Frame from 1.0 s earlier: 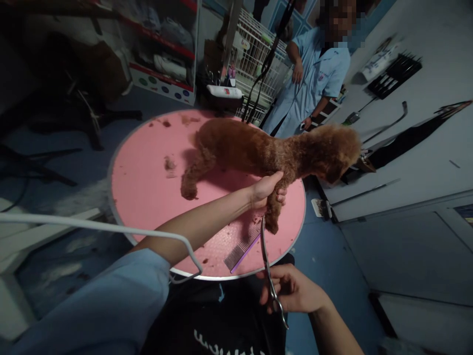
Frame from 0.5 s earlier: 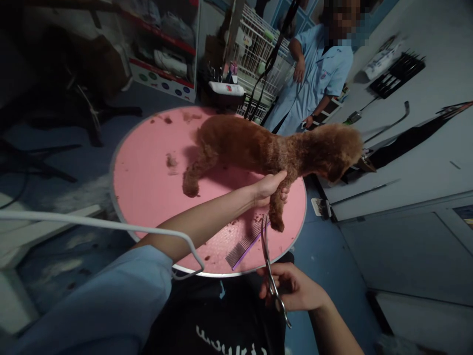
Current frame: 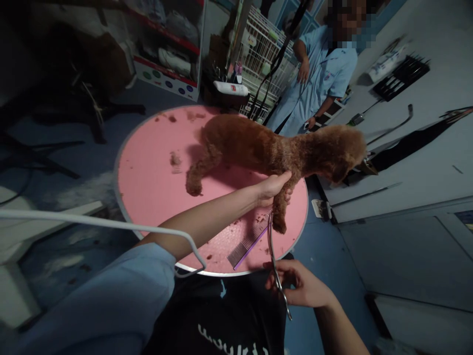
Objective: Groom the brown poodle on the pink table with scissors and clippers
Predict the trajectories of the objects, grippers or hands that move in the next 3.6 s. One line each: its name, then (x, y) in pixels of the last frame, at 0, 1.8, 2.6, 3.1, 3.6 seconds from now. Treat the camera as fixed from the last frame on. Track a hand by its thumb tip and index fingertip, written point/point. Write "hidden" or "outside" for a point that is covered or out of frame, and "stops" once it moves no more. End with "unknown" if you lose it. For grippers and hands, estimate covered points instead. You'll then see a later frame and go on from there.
curved steel grooming scissors: (275, 268) (279, 246) (296, 271) (307, 288) hidden
purple metal comb: (248, 246) (296, 233) (323, 268) (315, 259) (318, 254)
right hand: (275, 301)/(264, 276) (281, 263)/(281, 259) (307, 292)/(298, 297) (302, 281)/(294, 274) (308, 274)/(304, 267)

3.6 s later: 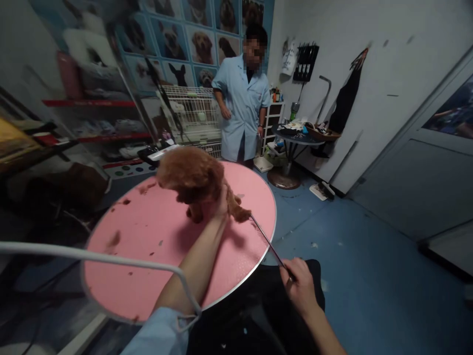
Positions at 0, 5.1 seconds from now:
purple metal comb: (270, 246) (244, 234)
right hand: (283, 266)/(278, 262) (253, 302)/(249, 296)

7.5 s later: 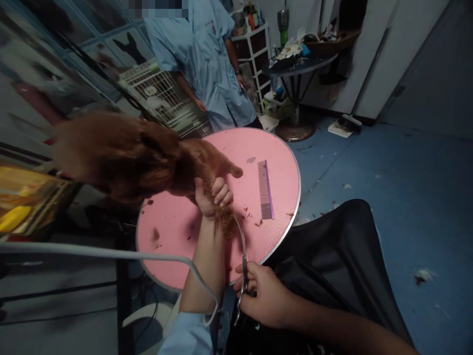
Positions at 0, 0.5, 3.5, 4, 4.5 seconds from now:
brown poodle: (155, 163) (149, 176) (177, 178) (194, 167) (218, 164)
curved steel grooming scissors: (244, 266) (244, 266) (250, 258) (259, 220) (235, 269)
purple metal comb: (266, 189) (266, 189) (246, 217) (263, 215) (248, 214)
left hand: (193, 174)/(210, 192) (189, 175)/(210, 193) (193, 177)/(198, 181) (194, 180)/(199, 185) (209, 183)/(214, 192)
right hand: (242, 303)/(232, 278) (245, 295)/(235, 274) (266, 237)/(261, 241) (261, 227)/(268, 238) (218, 310)/(230, 277)

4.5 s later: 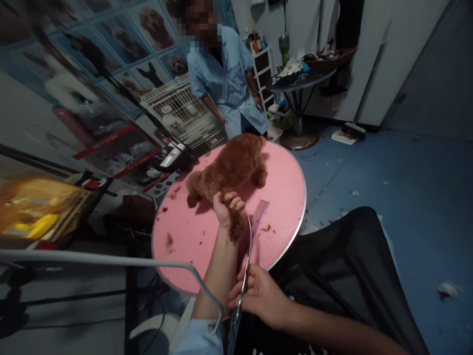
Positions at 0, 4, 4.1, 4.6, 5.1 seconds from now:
brown poodle: (229, 173) (247, 162) (250, 159) (250, 149) (250, 149)
curved steel grooming scissors: (246, 271) (315, 222) (330, 229) (353, 282) (321, 247)
purple metal comb: (257, 219) (280, 199) (285, 205) (315, 247) (327, 214)
left hand: (221, 190)/(225, 198) (242, 186)/(244, 185) (241, 183)/(238, 176) (272, 182)/(280, 184) (259, 178)/(270, 164)
right hand: (231, 309)/(241, 280) (315, 193)/(312, 196) (323, 201)/(319, 203) (332, 247)/(331, 252) (288, 242)/(281, 243)

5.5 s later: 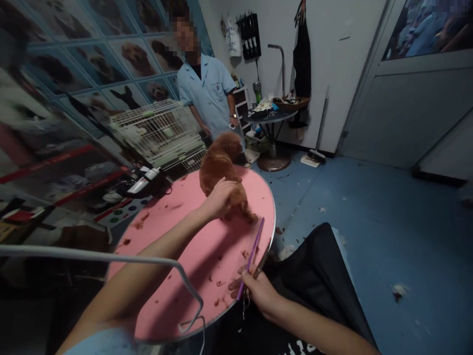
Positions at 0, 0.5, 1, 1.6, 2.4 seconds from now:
curved steel grooming scissors: (248, 293) (233, 233) (226, 230) (235, 226) (215, 218)
right hand: (241, 268)/(238, 277) (209, 249)/(220, 239) (208, 247)/(219, 233) (218, 250)/(225, 234) (186, 233)/(202, 222)

